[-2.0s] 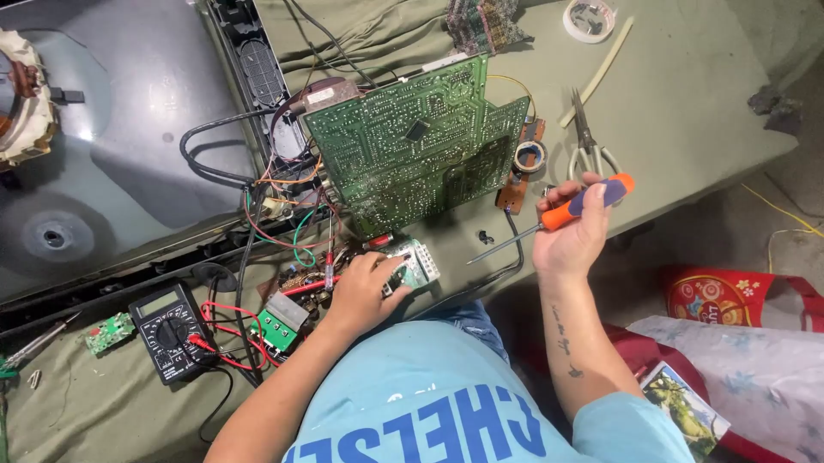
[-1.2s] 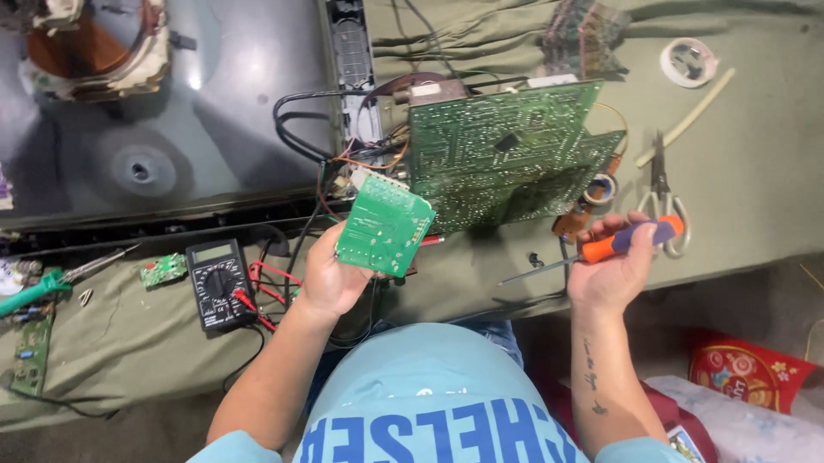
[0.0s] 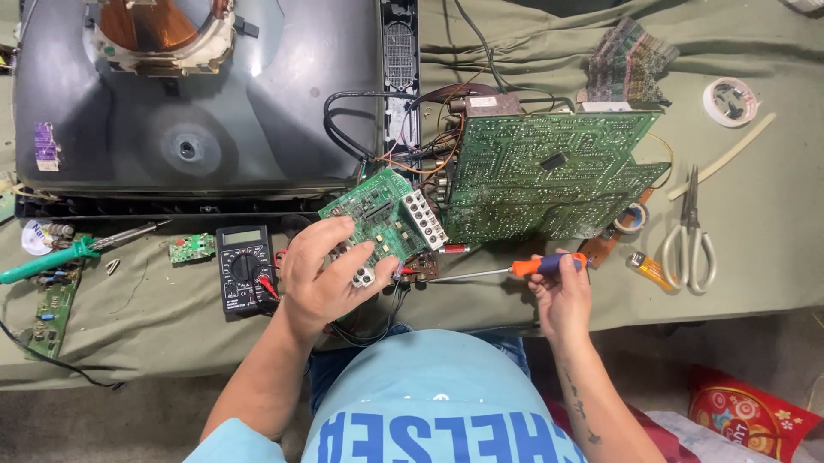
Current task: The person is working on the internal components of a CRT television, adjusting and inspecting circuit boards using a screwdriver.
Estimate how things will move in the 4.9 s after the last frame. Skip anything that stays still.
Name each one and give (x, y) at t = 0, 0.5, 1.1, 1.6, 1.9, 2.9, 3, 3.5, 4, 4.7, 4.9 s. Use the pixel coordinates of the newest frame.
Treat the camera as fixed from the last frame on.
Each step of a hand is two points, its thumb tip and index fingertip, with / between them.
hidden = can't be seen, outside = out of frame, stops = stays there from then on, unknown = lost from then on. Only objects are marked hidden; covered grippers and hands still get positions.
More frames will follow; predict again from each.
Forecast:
small green circuit board with white terminal blocks: (382, 224) (344, 183) (330, 172) (324, 169) (321, 167) (308, 175) (312, 176) (317, 178) (322, 181) stops
orange and blue screwdriver: (530, 268) (509, 296) (502, 308) (501, 318) (495, 333) (475, 318) (451, 302) (362, 267) (372, 273) (370, 271) (378, 269)
left hand: (392, 258)/(372, 244) (357, 214)/(334, 207) (341, 189)/(316, 179) (336, 182)/(307, 165) (330, 178)/(276, 158) (311, 189)/(272, 177) (315, 191)/(277, 179) (322, 193)/(287, 185) (325, 195)/(289, 184) stops
right hand: (569, 257)/(560, 254) (522, 301)/(514, 285) (505, 321)/(496, 296) (499, 330)/(493, 306) (492, 348)/(486, 323) (458, 347)/(473, 321) (432, 332)/(445, 306) (349, 294)/(355, 272) (362, 297)/(360, 277) (360, 294)/(360, 277) (367, 291)/(366, 273)

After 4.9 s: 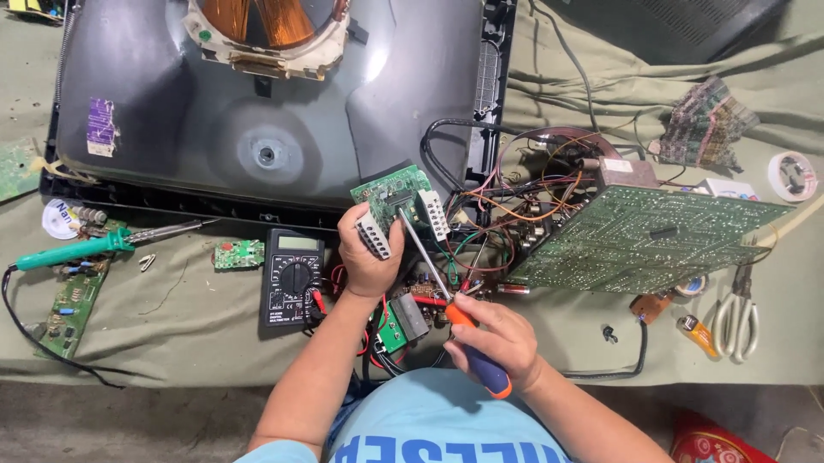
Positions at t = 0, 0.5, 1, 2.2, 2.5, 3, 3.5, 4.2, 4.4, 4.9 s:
small green circuit board with white terminal blocks: (398, 207) (397, 207) (395, 207) (395, 267) (403, 277) (392, 291) (464, 321) (482, 309) (477, 310) (483, 314)
orange and blue screwdriver: (461, 322) (492, 344) (546, 382) (502, 318) (506, 322) (513, 328) (521, 336) stops
small red and clear screwdriver: (467, 279) (467, 279) (467, 279) (467, 279) (467, 279) (472, 289) (569, 307) (536, 312) (528, 320) (533, 321)
left hand: (398, 225)/(367, 208) (398, 224)/(364, 209) (394, 223)/(364, 208) (397, 282)/(362, 262) (403, 289)/(372, 267) (394, 304)/(359, 285) (461, 330)/(439, 302) (474, 304)/(464, 280) stops
right hand: (447, 345)/(454, 329) (478, 368)/(490, 351) (533, 410)/(546, 395) (500, 387)/(489, 338) (484, 332)/(480, 310) (467, 312)/(470, 315) (593, 290)/(599, 301) (556, 300)/(532, 300) (539, 309)/(516, 310) (555, 312)/(526, 320)

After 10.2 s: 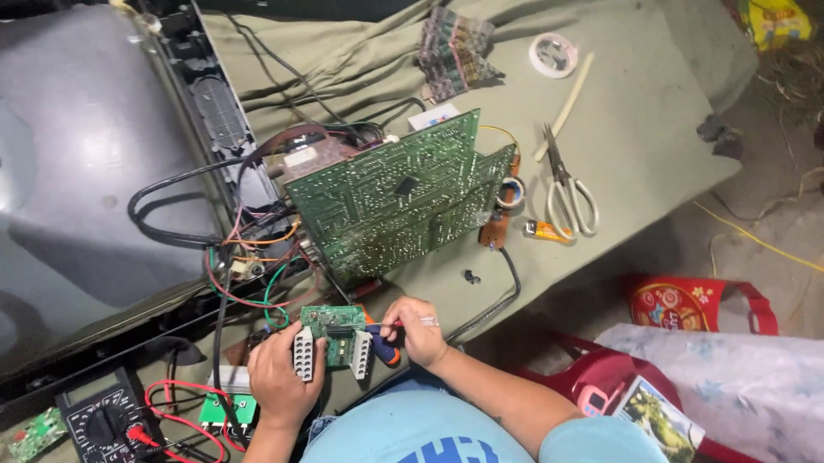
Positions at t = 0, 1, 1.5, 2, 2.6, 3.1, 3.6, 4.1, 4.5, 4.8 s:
small green circuit board with white terminal blocks: (333, 341) (335, 340) (335, 341) (335, 342) (335, 341) (300, 329) stops
small red and clear screwdriver: (398, 324) (398, 321) (399, 317) (402, 315) (393, 316) (365, 339) (334, 339) (340, 345) (345, 341) (349, 355)
left hand: (321, 342)/(297, 325) (325, 341)/(303, 326) (326, 340)/(303, 323) (325, 341)/(304, 322) (325, 340)/(305, 323) (289, 331)/(268, 310) (289, 324)/(270, 295) (270, 328)/(270, 297) (280, 332)/(272, 297) (277, 328)/(270, 298)
right hand: (401, 307)/(385, 326) (398, 302)/(387, 323) (402, 293)/(390, 319) (405, 292)/(395, 318) (395, 309)/(382, 321) (367, 349)/(347, 336) (320, 355)/(315, 339) (326, 359)/(321, 349) (330, 353)/(326, 341) (337, 370)/(332, 352)

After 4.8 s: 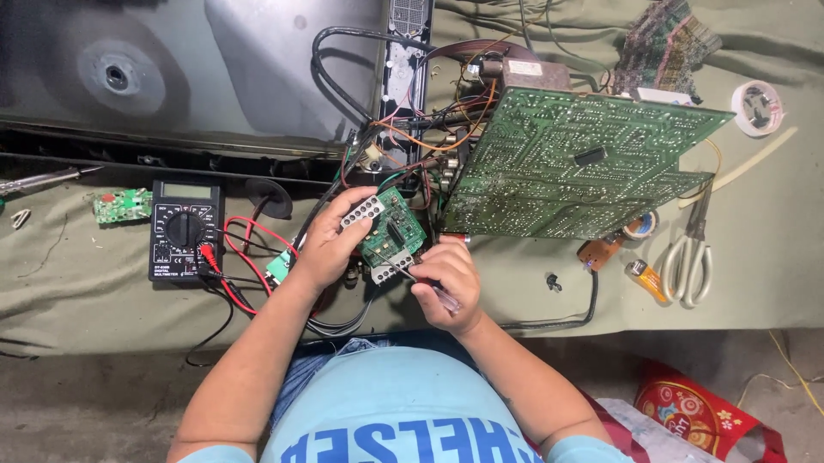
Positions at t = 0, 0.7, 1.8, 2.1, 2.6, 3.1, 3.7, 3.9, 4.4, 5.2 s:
small red and clear screwdriver: (429, 284) (410, 287) (424, 287) (427, 286) (428, 280) (432, 283) (429, 285) (431, 284) (431, 288) (439, 281)
right hand: (415, 291)/(411, 273) (385, 286)/(393, 279) (415, 285)/(402, 288) (418, 282)/(402, 288) (426, 271)/(408, 281) (433, 274)/(414, 284) (426, 281)/(408, 290) (428, 279)/(411, 286) (432, 291)/(412, 294) (448, 275)/(415, 284)

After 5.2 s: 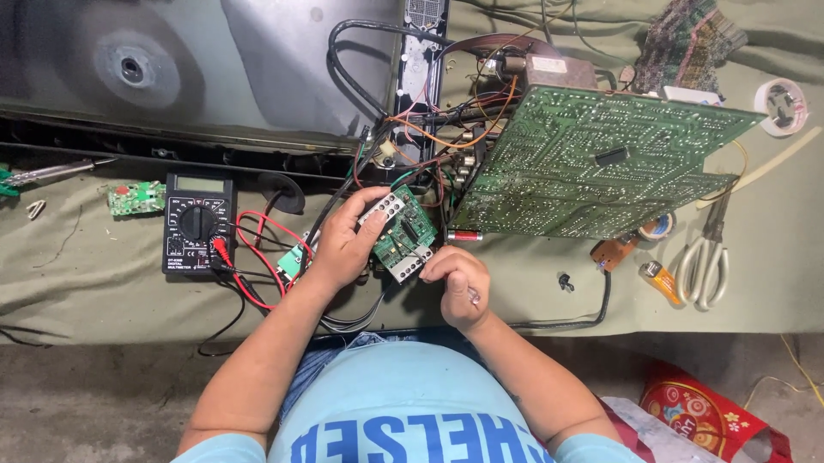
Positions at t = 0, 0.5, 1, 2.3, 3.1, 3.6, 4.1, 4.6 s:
small red and clear screwdriver: (453, 279) (450, 256) (453, 261) (456, 255) (455, 244) (447, 248) (457, 244) (454, 247)
right hand: (463, 274)/(428, 281) (440, 261)/(445, 252) (442, 253)/(438, 252) (440, 241)/(430, 254) (447, 229)/(434, 245) (438, 238)/(428, 255) (449, 228)/(437, 246) (444, 233)/(434, 255)

